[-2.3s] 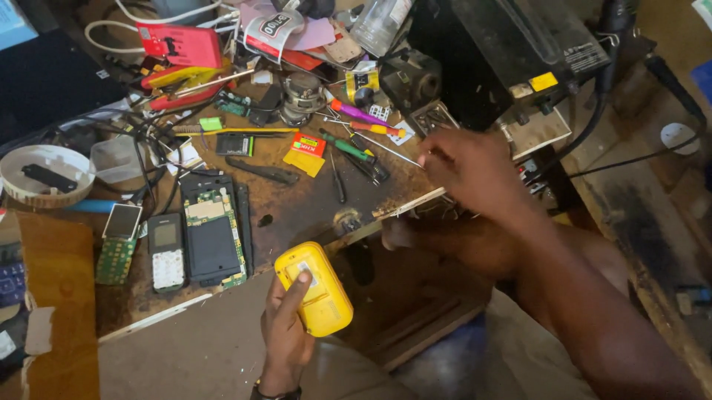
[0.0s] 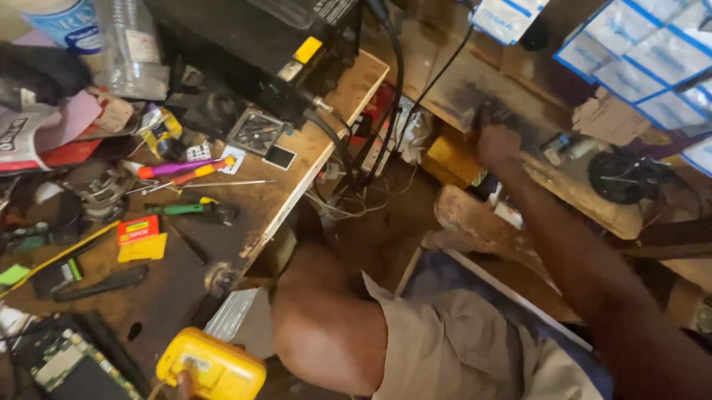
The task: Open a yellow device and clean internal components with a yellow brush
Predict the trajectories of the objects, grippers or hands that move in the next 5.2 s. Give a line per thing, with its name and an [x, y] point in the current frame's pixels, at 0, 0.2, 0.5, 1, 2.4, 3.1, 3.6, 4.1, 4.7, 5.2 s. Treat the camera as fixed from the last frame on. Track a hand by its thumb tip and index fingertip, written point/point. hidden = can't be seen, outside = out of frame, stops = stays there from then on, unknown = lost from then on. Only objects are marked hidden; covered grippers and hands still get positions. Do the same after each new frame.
yellow plastic device: hidden [213, 368] [214, 368] [212, 372] [219, 368] [195, 387] [191, 391] outside outside outside
right hand: [481, 141]/[486, 134] [467, 143]/[488, 144] [462, 142]/[490, 152] [243, 215]/[245, 202] [229, 209]/[232, 207] [186, 363]/[191, 354] [188, 369]/[180, 365] [169, 387]/[184, 376] [194, 369]/[198, 373] [181, 375]/[187, 376]

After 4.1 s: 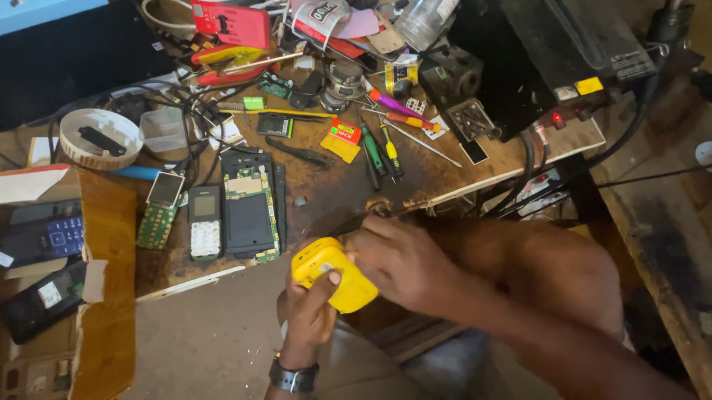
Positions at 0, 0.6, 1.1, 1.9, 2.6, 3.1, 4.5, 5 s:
yellow plastic device: [333, 276] [345, 286] [345, 291] [329, 280] [341, 291] [333, 282] [333, 275] [328, 277]
left hand: [332, 273]/[325, 240] [293, 258]/[350, 249] [292, 258]/[353, 250] [281, 261]/[331, 247] [290, 250]/[348, 242] [283, 257]/[333, 242] [272, 271]/[326, 236] [258, 269]/[314, 240]
right hand: [351, 255]/[356, 256] [365, 256]/[359, 262] [353, 253]/[351, 257] [383, 201]/[380, 184] [342, 264]/[327, 234] [328, 294]/[331, 237] [341, 297]/[333, 233] [340, 313]/[335, 238]

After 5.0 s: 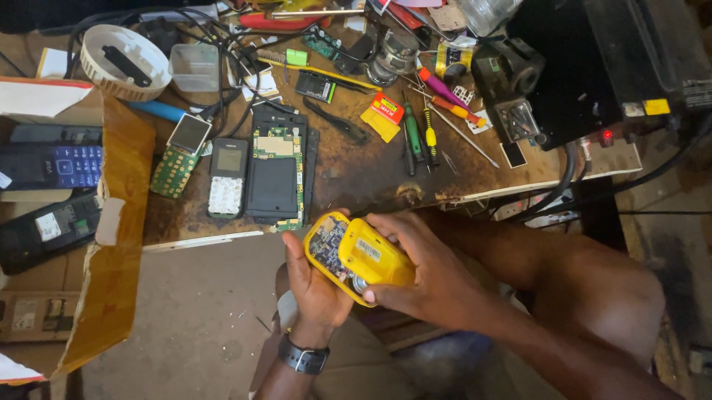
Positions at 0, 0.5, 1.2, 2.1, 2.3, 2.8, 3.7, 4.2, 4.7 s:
yellow plastic device: [356, 258] [355, 258] [352, 259] [346, 264] [345, 269] [341, 281] [343, 281] [342, 280] [337, 276]
left hand: [283, 237]/[346, 217] [294, 237]/[339, 218] [286, 234]/[343, 215] [288, 233]/[364, 218] [288, 233]/[367, 220] [306, 242]/[361, 217] [306, 242]/[355, 211] [305, 237]/[364, 212] [298, 233]/[360, 210]
right hand: [366, 297]/[368, 218] [369, 292]/[373, 218] [366, 299]/[373, 221] [332, 342]/[321, 310] [327, 354]/[317, 319] [402, 255]/[397, 228] [392, 255]/[383, 238] [402, 250]/[379, 240] [392, 258]/[374, 228]

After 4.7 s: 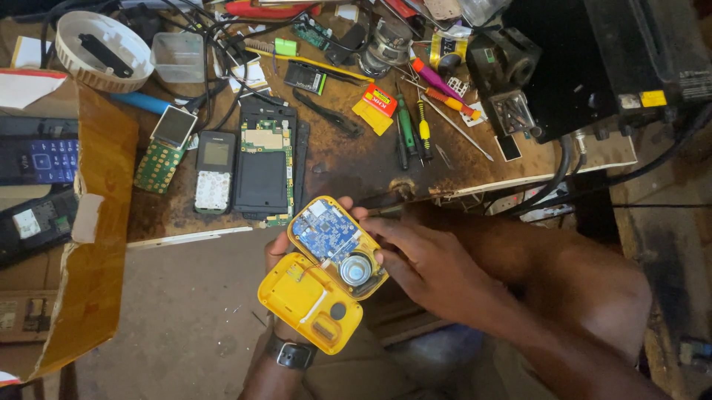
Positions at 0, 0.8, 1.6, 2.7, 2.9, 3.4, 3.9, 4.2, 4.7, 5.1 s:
yellow plastic device: [326, 273] [319, 270] [314, 265] [303, 261] [306, 261] [309, 262] stops
small dark oval cover piece: [367, 286] [360, 281] [352, 277] [314, 320] stops
left hand: [286, 230]/[349, 205] [271, 233]/[347, 205] [265, 224]/[336, 195] [250, 225]/[319, 192] [252, 225]/[322, 192] [255, 225]/[324, 192] [255, 224]/[327, 192] stops
right hand: [382, 254]/[364, 223] [373, 274]/[355, 226] [370, 268]/[360, 263] [330, 327]/[333, 331] [327, 330]/[327, 330] [318, 336]/[323, 321] [338, 319]/[345, 326] [327, 325]/[339, 331] [322, 327]/[329, 325] [326, 322]/[328, 319]

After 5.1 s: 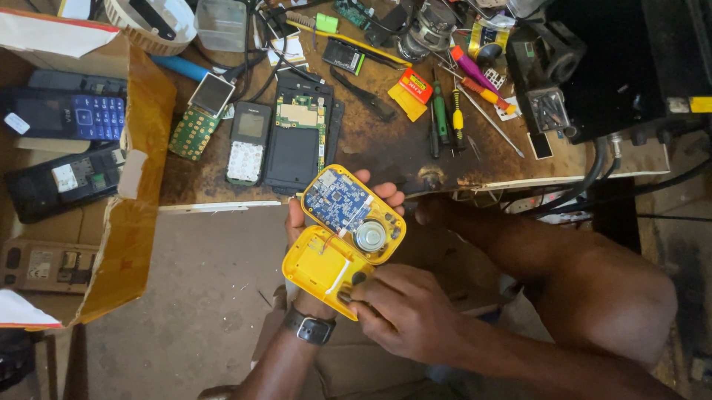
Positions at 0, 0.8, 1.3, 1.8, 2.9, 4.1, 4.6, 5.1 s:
yellow toothbrush: [348, 41] [348, 41] [348, 41] [348, 41] [347, 12] [400, 180] [408, 177] [390, 200]
small dark oval cover piece: [345, 298] [398, 153] stops
black tweezers: hidden hidden [537, 103] hidden [364, 50] stops
left hand: [294, 201]/[365, 176] [300, 201]/[368, 180] [301, 202]/[371, 182] [300, 201]/[377, 183] [297, 199]/[366, 178] [315, 199]/[384, 186] stops
right hand: [354, 301]/[355, 299] [422, 152]/[417, 150] [535, 57]/[522, 64] [468, 53]/[457, 54] [378, 4]/[404, 32] [431, 181]/[438, 187] [436, 186]/[444, 199] [425, 197]/[428, 202]

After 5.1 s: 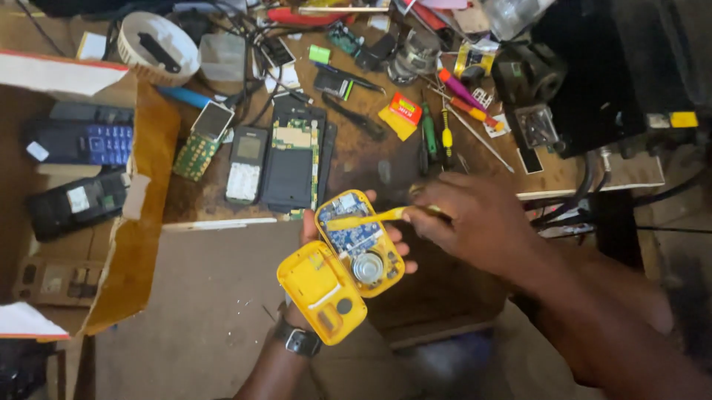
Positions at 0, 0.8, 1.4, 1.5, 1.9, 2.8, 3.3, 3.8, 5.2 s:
yellow toothbrush: [378, 218] [400, 211] [394, 218] [387, 246] [398, 218] [383, 241] [405, 227] [383, 247] [406, 217]
left hand: [306, 213]/[373, 199] [302, 214]/[370, 198] [286, 213]/[352, 185] [289, 214]/[350, 188] [296, 212]/[357, 191] [293, 213]/[357, 194] [293, 212]/[359, 194] [295, 213]/[358, 194] [292, 217]/[362, 197]
right hand: [411, 214]/[415, 218] [425, 221]/[443, 228] [423, 233]/[436, 228] [425, 235]/[434, 242] [429, 222]/[448, 219] [419, 231]/[437, 229] [431, 224]/[456, 223] [416, 240]/[432, 236] [440, 215]/[450, 205]

